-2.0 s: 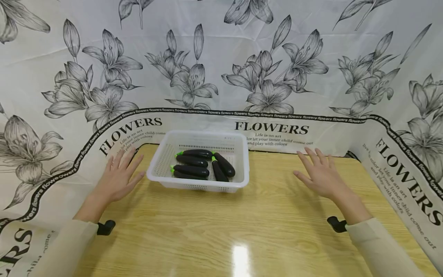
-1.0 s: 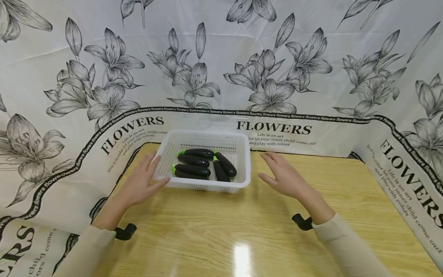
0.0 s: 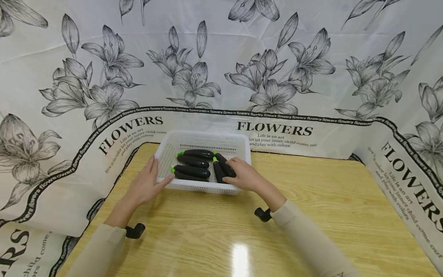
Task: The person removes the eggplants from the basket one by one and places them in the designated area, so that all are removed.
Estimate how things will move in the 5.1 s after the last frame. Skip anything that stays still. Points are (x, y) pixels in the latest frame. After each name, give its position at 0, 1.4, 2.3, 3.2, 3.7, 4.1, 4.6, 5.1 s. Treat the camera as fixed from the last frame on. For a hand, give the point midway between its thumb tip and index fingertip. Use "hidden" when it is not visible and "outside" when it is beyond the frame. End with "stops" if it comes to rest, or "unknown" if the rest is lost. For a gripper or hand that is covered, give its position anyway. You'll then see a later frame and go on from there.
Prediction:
dark purple eggplant: (219, 172) (216, 170) (221, 165) (244, 157) (261, 160) (266, 166) (265, 173) (263, 173)
right hand: (232, 170) (225, 177) (231, 170) (251, 161) (266, 162) (273, 168) (271, 175) (269, 173)

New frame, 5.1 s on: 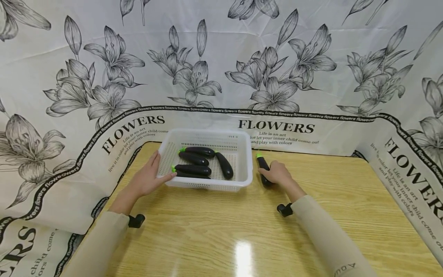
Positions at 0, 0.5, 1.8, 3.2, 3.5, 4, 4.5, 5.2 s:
right hand: (271, 171) (270, 171) (273, 171) (268, 160) (258, 159) (239, 161) (229, 160) (228, 161)

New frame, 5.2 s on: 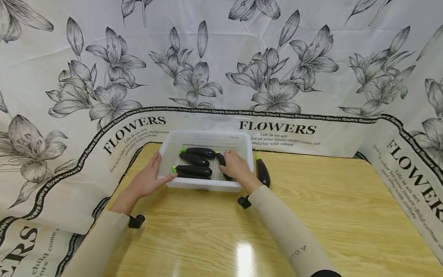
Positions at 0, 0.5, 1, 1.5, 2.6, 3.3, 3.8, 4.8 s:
dark purple eggplant: (224, 165) (224, 166) (224, 165) (224, 161) (222, 156) (222, 153) (225, 154) (242, 151)
right hand: (229, 162) (231, 165) (232, 165) (232, 163) (231, 160) (230, 153) (234, 154) (252, 151)

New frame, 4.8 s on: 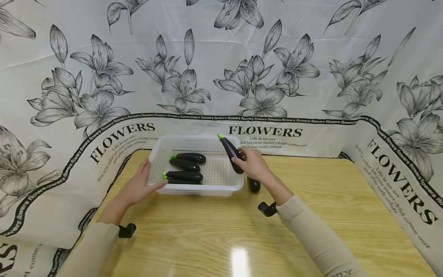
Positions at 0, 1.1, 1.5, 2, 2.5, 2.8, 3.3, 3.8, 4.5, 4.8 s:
dark purple eggplant: (232, 155) (260, 161) (267, 168) (269, 173) stops
right hand: (241, 154) (268, 160) (275, 166) (276, 171) (276, 173) (276, 173) (276, 164) (257, 161) (231, 162) (223, 165)

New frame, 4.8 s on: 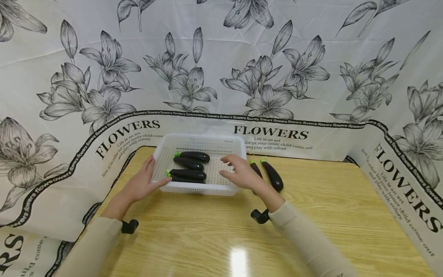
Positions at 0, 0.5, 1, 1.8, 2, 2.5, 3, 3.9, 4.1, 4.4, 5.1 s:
dark purple eggplant: (188, 175) (188, 175) (188, 175) (189, 172) (189, 173) (190, 172) (193, 170) (194, 171) (194, 170) (195, 166) (208, 162)
right hand: (227, 165) (212, 169) (202, 171) (201, 172) (202, 171) (205, 172) (206, 170) (208, 174) (207, 174) (209, 170) (222, 171)

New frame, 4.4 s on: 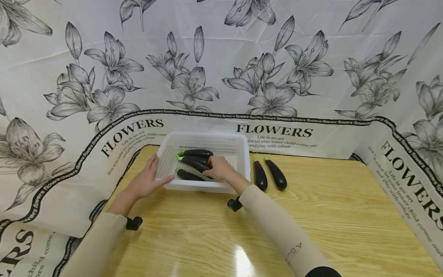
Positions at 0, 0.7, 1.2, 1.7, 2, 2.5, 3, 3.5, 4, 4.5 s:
dark purple eggplant: (198, 164) (211, 160) (221, 156) (237, 156) (247, 158) (269, 161) (283, 165) (289, 165) (291, 169) (290, 171)
right hand: (212, 169) (225, 169) (235, 165) (251, 165) (262, 167) (283, 170) (295, 172) (300, 172) stops

